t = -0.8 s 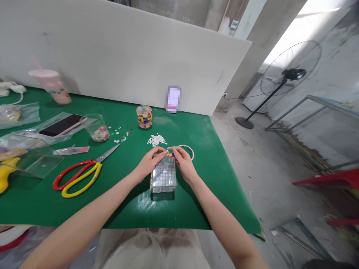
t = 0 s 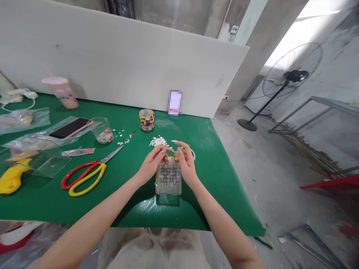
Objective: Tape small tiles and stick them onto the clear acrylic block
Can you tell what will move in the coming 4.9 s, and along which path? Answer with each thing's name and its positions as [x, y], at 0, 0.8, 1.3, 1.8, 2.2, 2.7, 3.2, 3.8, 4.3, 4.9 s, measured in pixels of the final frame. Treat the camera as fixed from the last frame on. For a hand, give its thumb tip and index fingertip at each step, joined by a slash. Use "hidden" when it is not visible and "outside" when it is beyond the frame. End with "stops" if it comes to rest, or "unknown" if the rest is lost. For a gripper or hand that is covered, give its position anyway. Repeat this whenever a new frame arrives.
thin white tape roll: [188, 155] [188, 155] [188, 155] [188, 155] [189, 156] [192, 153] [190, 148] [187, 125] [186, 128] [184, 134]
left hand: [167, 149]/[170, 153] [170, 151]/[170, 148] [165, 149]/[164, 147] [130, 143]/[127, 138] unknown
right hand: [178, 149]/[173, 144] [182, 149]/[176, 145] [174, 149]/[174, 145] [180, 160]/[182, 155] [180, 162]/[182, 157] [182, 157]/[183, 154] [186, 148]/[187, 147] [184, 143]/[180, 139] [190, 142]/[183, 137] [197, 140]/[185, 134]

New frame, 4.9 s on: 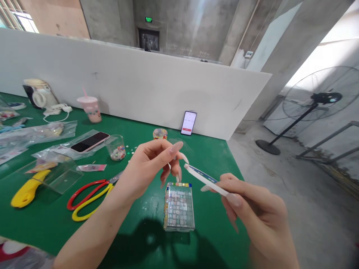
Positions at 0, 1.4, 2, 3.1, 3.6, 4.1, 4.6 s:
thin white tape roll: [206, 180] [212, 176] [216, 182] [208, 182] [209, 174] [205, 157] [202, 178]
small pale square tile: [179, 147] [193, 166] [201, 173] [191, 181] [195, 170] hidden hidden
left hand: [181, 144]/[182, 163] [194, 162]/[204, 167] [200, 170]/[207, 175] [196, 160]/[208, 160] [197, 166]/[199, 149] [159, 129]/[162, 124] [197, 157]/[193, 143]
right hand: [224, 194]/[210, 186] [222, 186]/[211, 186] [226, 187]/[214, 192] [219, 193]/[206, 196] [212, 184]/[200, 187] [198, 163]/[194, 168] [201, 169]/[185, 154]

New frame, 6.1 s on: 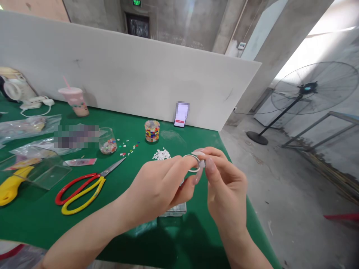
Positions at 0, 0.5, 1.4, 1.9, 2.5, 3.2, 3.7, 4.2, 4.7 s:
small pale square tile: [202, 164] [199, 165] [199, 168] [199, 169] [198, 168] [198, 161] [174, 160] [162, 170] hidden
left hand: [192, 173]/[195, 170] [188, 170]/[193, 168] [185, 173]/[190, 182] [187, 176]/[194, 182] [186, 174]/[195, 177] [177, 170]/[183, 179] [165, 147]/[161, 149] [163, 151]/[162, 148] [165, 149]/[164, 146]
right hand: [203, 161]/[199, 159] [198, 163]/[194, 162] [200, 162]/[189, 163] [200, 163]/[189, 162] [199, 162]/[188, 162] [202, 150]/[192, 164] [175, 156]/[174, 162] [161, 170]/[161, 176] [165, 163]/[163, 168]

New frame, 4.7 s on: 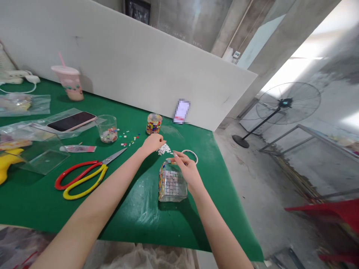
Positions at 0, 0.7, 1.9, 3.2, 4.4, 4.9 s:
left hand: [168, 141]/[166, 139] [178, 153]/[180, 153] [171, 163]/[169, 156] [174, 155]/[179, 161] [168, 158]/[168, 154] [155, 140]/[153, 133]
right hand: [173, 153]/[169, 158] [194, 143]/[177, 154] [186, 156]/[180, 155] [180, 159]/[175, 158] [184, 158]/[182, 152] [189, 158]/[191, 153]

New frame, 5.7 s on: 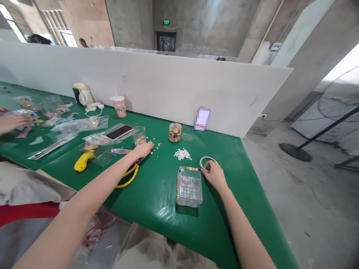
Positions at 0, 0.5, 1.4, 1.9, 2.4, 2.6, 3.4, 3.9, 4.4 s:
thin white tape roll: [208, 164] [209, 164] [214, 169] [212, 157] [218, 147] [222, 152] [207, 148] [215, 139] [213, 148]
small square mosaic tile: hidden hidden hidden [197, 134] [200, 143] hidden hidden hidden [205, 138]
left hand: [154, 150]/[152, 146] [156, 151]/[155, 148] [167, 138]/[167, 140] [199, 134]/[195, 136] [203, 142]/[213, 140] [207, 150]/[218, 143] [197, 143]/[207, 131] [210, 163]/[227, 142] [201, 134]/[204, 137]
right hand: [202, 166]/[204, 162] [200, 166]/[204, 163] [201, 167]/[203, 163] [213, 150]/[213, 147] [232, 148]/[240, 137] [238, 149]/[248, 143] [220, 153]/[211, 167] [220, 150]/[209, 155] [222, 156]/[213, 163]

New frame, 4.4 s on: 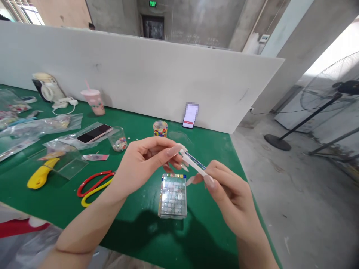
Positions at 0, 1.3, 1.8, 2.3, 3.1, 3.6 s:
thin white tape roll: [194, 164] [200, 171] [201, 172] [202, 173] stops
small square mosaic tile: [182, 152] [192, 169] [193, 170] [196, 175] stops
left hand: [177, 147]/[180, 150] [190, 168]/[193, 166] [191, 169]/[192, 169] [193, 174]/[194, 170] [193, 174]/[194, 174] [193, 174]/[194, 175]
right hand: [204, 178]/[191, 188] [205, 178]/[207, 202] [204, 179]/[198, 198] [203, 181]/[216, 208] [205, 182]/[201, 201] [204, 183]/[200, 202]

